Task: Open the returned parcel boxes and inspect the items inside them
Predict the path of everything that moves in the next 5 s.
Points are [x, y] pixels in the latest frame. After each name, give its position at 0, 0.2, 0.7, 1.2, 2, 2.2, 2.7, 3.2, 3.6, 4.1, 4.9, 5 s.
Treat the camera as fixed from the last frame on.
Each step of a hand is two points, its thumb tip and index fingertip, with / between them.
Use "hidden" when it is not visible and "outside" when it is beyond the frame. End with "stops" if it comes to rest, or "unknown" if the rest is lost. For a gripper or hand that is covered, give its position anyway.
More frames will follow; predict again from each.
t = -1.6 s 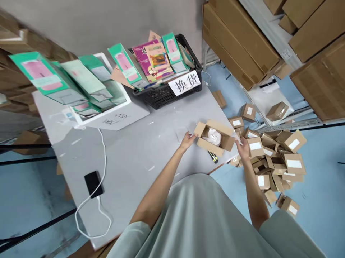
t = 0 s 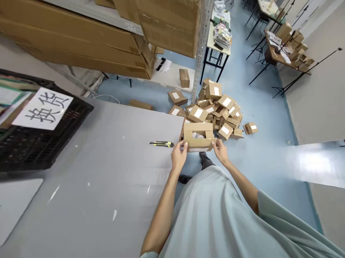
open cardboard box with white packing paper: [198, 136] [209, 127] [240, 104] [257, 91] hidden hidden hidden hidden hidden hidden hidden hidden
left hand: [187, 143]/[186, 143] [194, 136]/[192, 132] [222, 117]/[222, 112] [239, 99]/[240, 94] [210, 114]/[209, 114] [204, 123]/[203, 127] outside outside outside outside outside outside
right hand: [212, 142]/[213, 142] [219, 135]/[219, 134] [243, 116]/[240, 118] unknown

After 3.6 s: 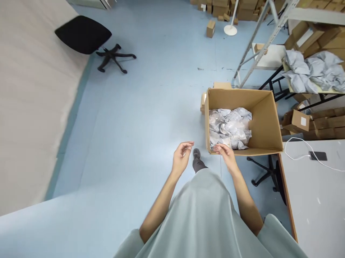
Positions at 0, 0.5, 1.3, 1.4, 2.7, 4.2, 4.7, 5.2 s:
small parcel with yellow tape and blue-marked label: [204, 101] [204, 101] [204, 101] [204, 101] [204, 101] [190, 80] [173, 66] [145, 105]
oblong taped parcel with white label: hidden hidden hidden hidden hidden [199, 82] [186, 71] [155, 115]
left hand: [190, 147]/[191, 148] [153, 102]/[155, 106] [175, 40]/[176, 47] [183, 42]/[183, 48] [197, 74]/[197, 75] [192, 80]/[190, 85] [184, 67]/[186, 81] [172, 107]/[179, 118]
right hand: [218, 146]/[216, 146] [180, 95]/[181, 100] [190, 59]/[189, 69] [196, 56]/[195, 66] [194, 89]/[192, 92] [193, 89]/[188, 90] [167, 78]/[166, 83] [140, 121]/[146, 123]

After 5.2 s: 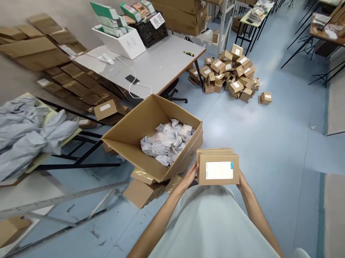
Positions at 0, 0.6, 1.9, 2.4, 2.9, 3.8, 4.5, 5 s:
small parcel with yellow tape and blue-marked label: [218, 168] [223, 93] [157, 27] [148, 29] [148, 26] [168, 21] hidden hidden
oblong taped parcel with white label: [214, 151] [219, 82] hidden hidden hidden [172, 33] hidden hidden
left hand: [199, 163]/[199, 158] [209, 97]/[208, 102] [154, 46]/[158, 56] [147, 48]/[152, 54] [150, 47]/[153, 55] [204, 85]/[203, 91] [213, 148]/[217, 148] [185, 217]/[190, 215]
right hand: [229, 163]/[226, 165] [234, 94]/[230, 100] [166, 34]/[168, 42] [161, 37]/[162, 44] [161, 36]/[162, 44] [187, 79]/[186, 86] [194, 148]/[195, 152] [172, 194]/[172, 193]

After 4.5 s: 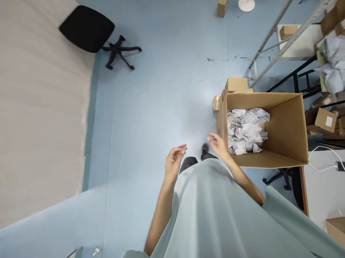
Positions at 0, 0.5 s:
left hand: [187, 151]/[183, 153] [181, 85]/[178, 89]
right hand: [209, 139]/[206, 135] [203, 94]/[203, 95]

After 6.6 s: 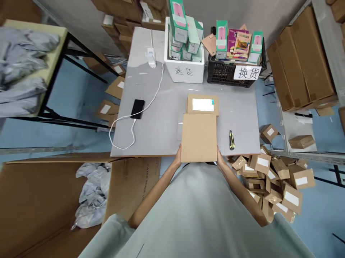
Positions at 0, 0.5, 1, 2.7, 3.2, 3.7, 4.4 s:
small parcel with yellow tape and blue-marked label: [203, 105] [203, 105] [203, 105] [203, 105] [187, 92] [221, 93] [229, 103]
medium parcel with clear tape: hidden hidden [195, 122] [207, 123] [202, 127] stops
large plain cardboard parcel: [199, 138] [198, 122] [169, 119] [142, 126] stops
right hand: [215, 143]/[207, 148] [214, 125]/[206, 132] [184, 124]/[181, 127] [200, 142]/[203, 133] [199, 106]/[202, 103] [227, 102]/[232, 99] [210, 110]/[213, 104]

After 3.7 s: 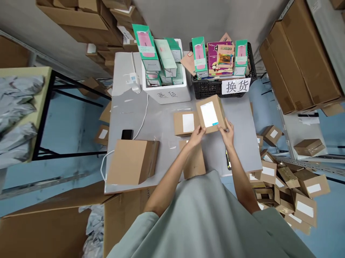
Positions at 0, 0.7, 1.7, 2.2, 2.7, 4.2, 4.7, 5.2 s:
small parcel with yellow tape and blue-marked label: [211, 114] [223, 121] stops
oblong taped parcel with white label: [185, 123] [190, 121] [196, 114] stops
medium parcel with clear tape: [194, 162] [194, 162] [187, 157] [178, 114] [187, 114] stops
large plain cardboard parcel: [133, 162] [133, 162] [133, 162] [133, 162] [129, 162] [169, 157] [157, 139] [166, 125]
left hand: [208, 128]/[206, 124] [184, 132]/[179, 128] [188, 167]/[185, 158] [175, 126]/[172, 119] [141, 148]/[135, 144] [148, 171]/[149, 164] [151, 149]/[147, 145] [161, 134]/[160, 130]
right hand: [219, 125]/[225, 117] [202, 132]/[205, 123] [192, 164]/[194, 154] unknown

